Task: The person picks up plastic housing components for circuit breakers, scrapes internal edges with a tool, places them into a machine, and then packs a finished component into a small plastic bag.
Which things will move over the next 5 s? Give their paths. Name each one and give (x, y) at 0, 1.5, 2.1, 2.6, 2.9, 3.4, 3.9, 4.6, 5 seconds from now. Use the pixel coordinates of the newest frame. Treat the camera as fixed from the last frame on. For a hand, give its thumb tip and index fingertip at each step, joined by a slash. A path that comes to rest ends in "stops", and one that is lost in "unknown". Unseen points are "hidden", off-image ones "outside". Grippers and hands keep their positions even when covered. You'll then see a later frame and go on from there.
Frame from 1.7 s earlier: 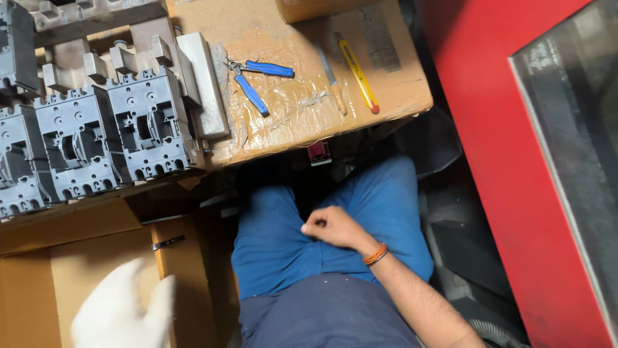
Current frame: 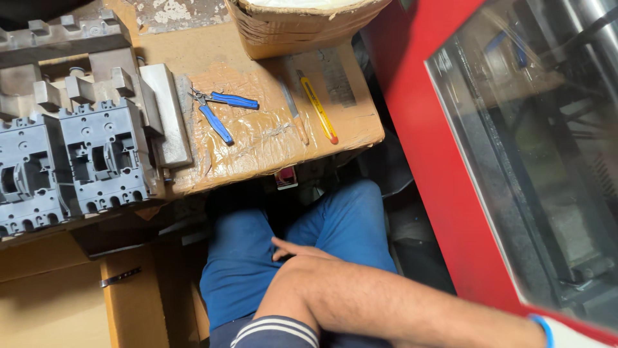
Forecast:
red sliding machine door with window and black handle: (521, 155) outside outside (519, 6) (539, 104) (506, 180) stops
grey plastic circuit breaker housing: hidden hidden outside (453, 308) (392, 272) (383, 269) (321, 303) (260, 252) (260, 248)
left hand: outside (607, 57)/(589, 42) (536, 69)/(526, 61) outside outside outside (277, 262)/(307, 270) (234, 246)/(245, 232) (229, 242)/(244, 226)
right hand: (279, 302)/(275, 282) outside outside (492, 253)/(475, 263) (417, 284)/(404, 291) (393, 275)/(382, 281) (335, 282)/(329, 278) (274, 162)/(280, 149) (200, 143)/(213, 100)

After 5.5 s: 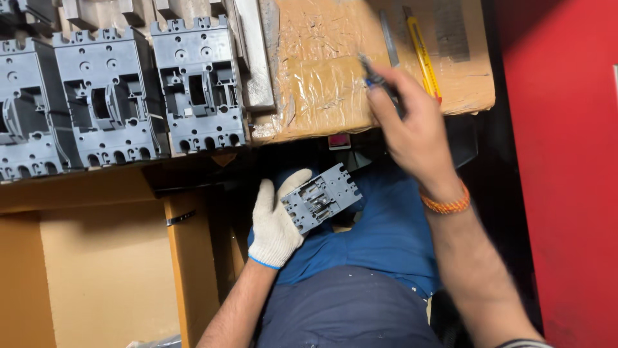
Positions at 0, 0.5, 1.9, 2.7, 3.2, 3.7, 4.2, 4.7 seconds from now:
grey plastic circuit breaker housing: (321, 199) (338, 204) (363, 73) (351, 81) (352, 86) (372, 82) (363, 64) (370, 69)
blue-handled cutting pliers: (378, 81) (361, 191) (398, 136) (385, 127) (351, 185) (338, 182) stops
left hand: (265, 180)/(308, 173) (325, 192)/(325, 167) (424, 40)/(378, 41) (423, 42)/(379, 28) (423, 43)/(375, 35) (409, 54)/outside (359, 77)/(341, 47) (379, 51)/outside
right hand: (373, 94)/(368, 78) (367, 179)/(358, 180) (390, 156)/(418, 109) (391, 146)/(403, 130) (343, 201)/(347, 179) (333, 198)/(340, 180) (331, 197)/(339, 179) (331, 189)/(337, 179)

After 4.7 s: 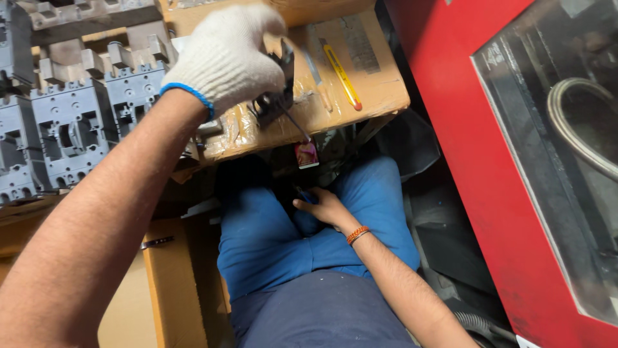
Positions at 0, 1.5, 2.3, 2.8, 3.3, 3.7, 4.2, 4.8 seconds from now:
grey plastic circuit breaker housing: (273, 89) (264, 94) (262, 99) (261, 98) (262, 84) (272, 156) (255, 216) (260, 207)
blue-handled cutting pliers: (306, 195) (284, 130) (372, 174) (373, 169) (331, 192) (332, 189) (320, 190) (272, 111)
left hand: (272, 74)/(279, 25) (301, 66)/(280, 75) (298, 67)/(277, 67) (294, 67)/(272, 65) (292, 74)/(269, 75) (276, 171)/(273, 138) (232, 206)/(242, 198) (238, 198)/(250, 190)
right hand: (296, 203)/(304, 194) (287, 147)/(292, 102) (377, 164)/(368, 155) (384, 153)/(368, 159) (326, 179)/(322, 177) (325, 184)/(323, 177) (311, 197)/(318, 176) (277, 122)/(274, 91)

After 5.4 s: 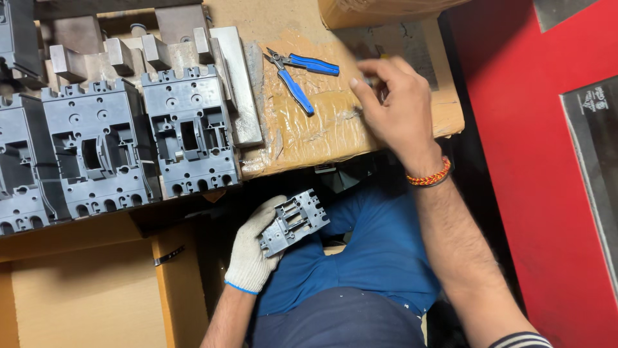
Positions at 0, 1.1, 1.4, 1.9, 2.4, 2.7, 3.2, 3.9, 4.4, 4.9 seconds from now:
grey plastic circuit breaker housing: (293, 223) (293, 228) (316, 233) (382, 122) (373, 123) (371, 119) (366, 123) (362, 121) stops
flat metal file with wooden handle: (375, 85) (368, 191) (341, 226) (325, 218) (320, 216) (342, 199) (367, 165) (361, 144) stops
left hand: (270, 211)/(282, 201) (271, 216)/(282, 205) (297, 219)/(302, 199) (409, 138)/(397, 111) (422, 109)/(387, 95) (439, 95)/(373, 95) (434, 104)/(375, 109) (420, 113)/(375, 107) (411, 112)/(375, 102) (414, 107)/(371, 105)
right hand: (350, 85)/(358, 69) (377, 191)/(371, 190) (339, 213)/(334, 218) (328, 218)/(332, 233) (324, 220)/(333, 233) (348, 208)/(350, 223) (374, 168)/(374, 191) (363, 142)/(362, 164) (359, 141)/(357, 162) (360, 142)/(361, 165)

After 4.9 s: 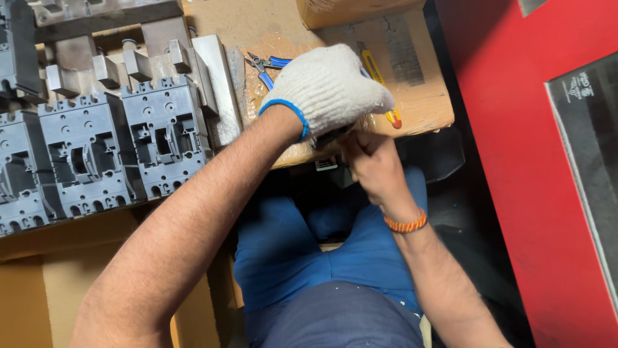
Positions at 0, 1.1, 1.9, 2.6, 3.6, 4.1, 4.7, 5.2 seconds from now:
grey plastic circuit breaker housing: (335, 121) (351, 128) (360, 116) (337, 120) (336, 112) (326, 119) stops
flat metal file with wooden handle: (348, 143) (323, 209) (323, 210) (323, 209) (350, 186) (353, 163) (348, 154) (344, 150)
left hand: (385, 103)/(348, 104) (386, 117)/(376, 54) (363, 128)/(367, 91) (366, 118)/(337, 87) (385, 99)/(349, 94) (380, 96)/(341, 93) (377, 101)/(341, 91) (363, 99)/(337, 96)
right hand: (346, 140)/(347, 162) (327, 213)/(334, 223) (326, 213)/(333, 221) (326, 213)/(333, 223) (356, 192)/(362, 214) (354, 171)/(361, 198) (347, 153)/(350, 181) (343, 152)/(346, 178)

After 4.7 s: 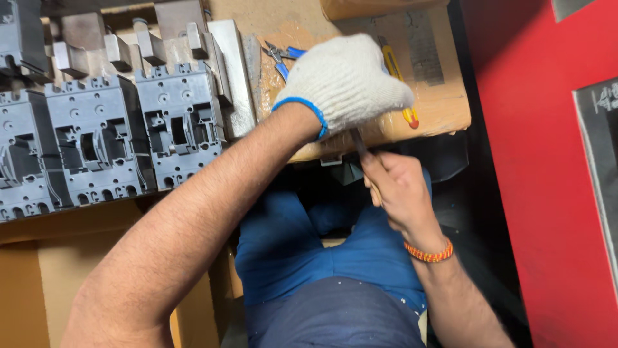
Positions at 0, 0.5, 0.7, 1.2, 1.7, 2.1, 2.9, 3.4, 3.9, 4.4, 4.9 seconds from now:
grey plastic circuit breaker housing: (350, 111) (347, 114) (345, 118) (345, 115) (343, 117) (350, 117) (358, 201) (286, 230) (288, 227) stops
flat metal file with wooden handle: (363, 152) (360, 147) (353, 139) (353, 141) (353, 142) (349, 204) (349, 199) (385, 184) (371, 73) (364, 89) (364, 89)
yellow utility knife: (399, 84) (399, 84) (399, 84) (399, 84) (399, 84) (399, 84) (399, 84) (399, 84) (399, 84) (392, 74) (406, 183)
left hand: (404, 100)/(365, 87) (388, 97)/(360, 93) (390, 96)/(363, 87) (389, 102)/(365, 91) (390, 99)/(361, 89) (399, 105)/(363, 97) (374, 215)/(363, 177) (255, 215)/(270, 211) (258, 214)/(274, 205) (262, 212)/(277, 202) (261, 212)/(279, 201)
right hand: (363, 151)/(365, 178) (360, 149)/(361, 176) (355, 136)/(353, 158) (356, 141)/(357, 169) (352, 135)/(355, 162) (354, 211)/(359, 231) (353, 205)/(351, 219) (383, 196)/(375, 196) (375, 91)/(381, 91) (387, 73)/(401, 74) (382, 188)/(388, 192)

